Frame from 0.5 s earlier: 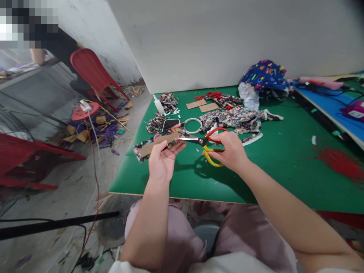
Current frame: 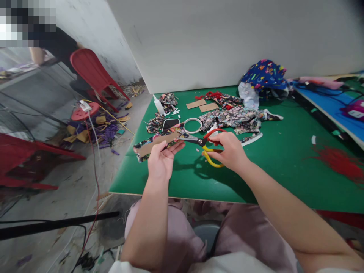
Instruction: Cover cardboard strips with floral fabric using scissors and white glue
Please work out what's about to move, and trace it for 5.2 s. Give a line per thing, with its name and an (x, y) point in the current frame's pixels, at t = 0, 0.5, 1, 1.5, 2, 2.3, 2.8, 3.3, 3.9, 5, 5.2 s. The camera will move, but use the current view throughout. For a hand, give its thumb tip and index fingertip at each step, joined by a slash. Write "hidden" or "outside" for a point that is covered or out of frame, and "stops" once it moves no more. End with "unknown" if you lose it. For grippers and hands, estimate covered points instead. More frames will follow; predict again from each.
cardboard strip with floral fabric: (158, 143) (159, 143) (159, 143) (160, 143) (160, 134) (154, 134) (153, 135) (157, 135) (158, 134) stops
red and yellow handled scissors: (202, 142) (203, 141) (203, 141) (210, 134) (215, 135) (203, 147) (200, 148) stops
left hand: (166, 142)/(171, 140) (166, 142)/(171, 140) (167, 141)/(172, 138) (168, 141)/(172, 139) (164, 136)/(162, 136) (156, 134)/(157, 131) (157, 135)/(158, 132) (160, 135)/(162, 132) (162, 136)/(164, 134) stops
right hand: (206, 152)/(209, 141) (206, 150)/(209, 142) (207, 149)/(209, 142) (210, 145)/(215, 136) (209, 146)/(220, 133) (205, 155)/(209, 142) (203, 156)/(207, 141) (205, 152)/(207, 141) (205, 153)/(208, 144) (210, 149)/(209, 149) (210, 149)/(209, 149)

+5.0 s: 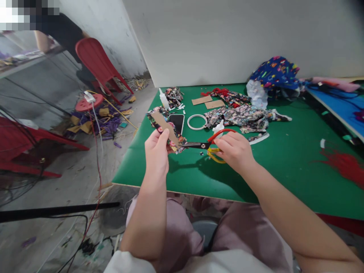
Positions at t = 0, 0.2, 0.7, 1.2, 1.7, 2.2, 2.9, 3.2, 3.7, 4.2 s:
cardboard strip with floral fabric: (166, 129) (166, 129) (163, 129) (157, 126) (164, 128) (166, 129) (164, 129) (163, 128) (163, 126) (166, 130)
red and yellow handled scissors: (205, 146) (205, 146) (218, 141) (208, 145) (204, 146) (203, 146) (204, 145) (212, 142) (216, 137) (288, 140)
left hand: (170, 130)/(171, 126) (170, 130)/(172, 127) (165, 129)/(167, 126) (160, 128)/(162, 125) (168, 131)/(169, 127) (170, 131)/(172, 127) (169, 130)/(170, 127) (166, 129)/(167, 126) (167, 128)/(167, 124) (171, 130)/(169, 127)
right hand: (215, 145)/(214, 145) (215, 146)/(214, 146) (215, 147)/(223, 138) (210, 151)/(215, 141) (210, 150)/(213, 142) (209, 151)/(211, 141) (211, 149)/(213, 142) (209, 151)/(215, 137) (216, 145)/(217, 137) (269, 148)/(284, 141)

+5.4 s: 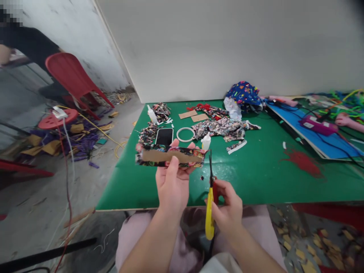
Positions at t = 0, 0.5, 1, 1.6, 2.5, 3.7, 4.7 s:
cardboard strip with floral fabric: (170, 157) (167, 163) (168, 170) (166, 174) (164, 177) (165, 175) (169, 178)
red and yellow handled scissors: (212, 182) (211, 191) (207, 185) (205, 182) (206, 180) (209, 177) (211, 176)
left hand: (176, 155)/(173, 140) (176, 160)/(167, 142) (181, 166)/(171, 150) (182, 165)/(164, 148) (193, 163)/(178, 159) (194, 163)/(178, 159) (199, 166)/(185, 161)
right hand: (207, 199)/(211, 185) (206, 205)/(211, 192) (207, 198)/(209, 193) (205, 196)/(209, 189) (205, 195)/(210, 186) (199, 200)/(210, 177) (207, 191)/(214, 182)

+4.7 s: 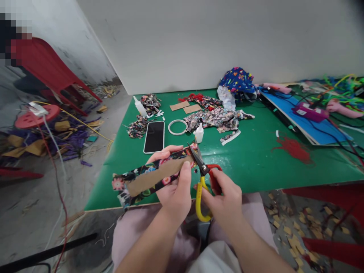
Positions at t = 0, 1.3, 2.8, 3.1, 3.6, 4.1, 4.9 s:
cardboard strip with floral fabric: (155, 175) (155, 174) (155, 161) (153, 153) (183, 155) (189, 147) (150, 140)
red and yellow handled scissors: (203, 169) (203, 169) (232, 171) (235, 159) (217, 169) (222, 168) (247, 153)
left hand: (188, 160)/(172, 156) (188, 159)/(170, 155) (172, 156)/(157, 142) (171, 148)/(161, 133) (189, 154)/(189, 154) (188, 155)/(187, 158) (152, 142)/(154, 143)
right hand: (199, 185)/(206, 176) (200, 183)/(205, 177) (210, 180)/(217, 172) (217, 176)/(231, 163) (222, 180)/(227, 169) (229, 178)/(232, 166) (191, 167)/(197, 149)

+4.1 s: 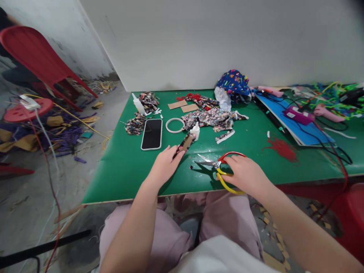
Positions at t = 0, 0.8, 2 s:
cardboard strip with floral fabric: (185, 144) (148, 136) (72, 160)
red and yellow handled scissors: (216, 165) (240, 151) (240, 151)
left hand: (184, 152)/(183, 154) (150, 138)/(152, 140) (77, 164)/(86, 161)
right hand: (221, 174)/(225, 163) (187, 163)/(193, 147) (108, 138)/(112, 127)

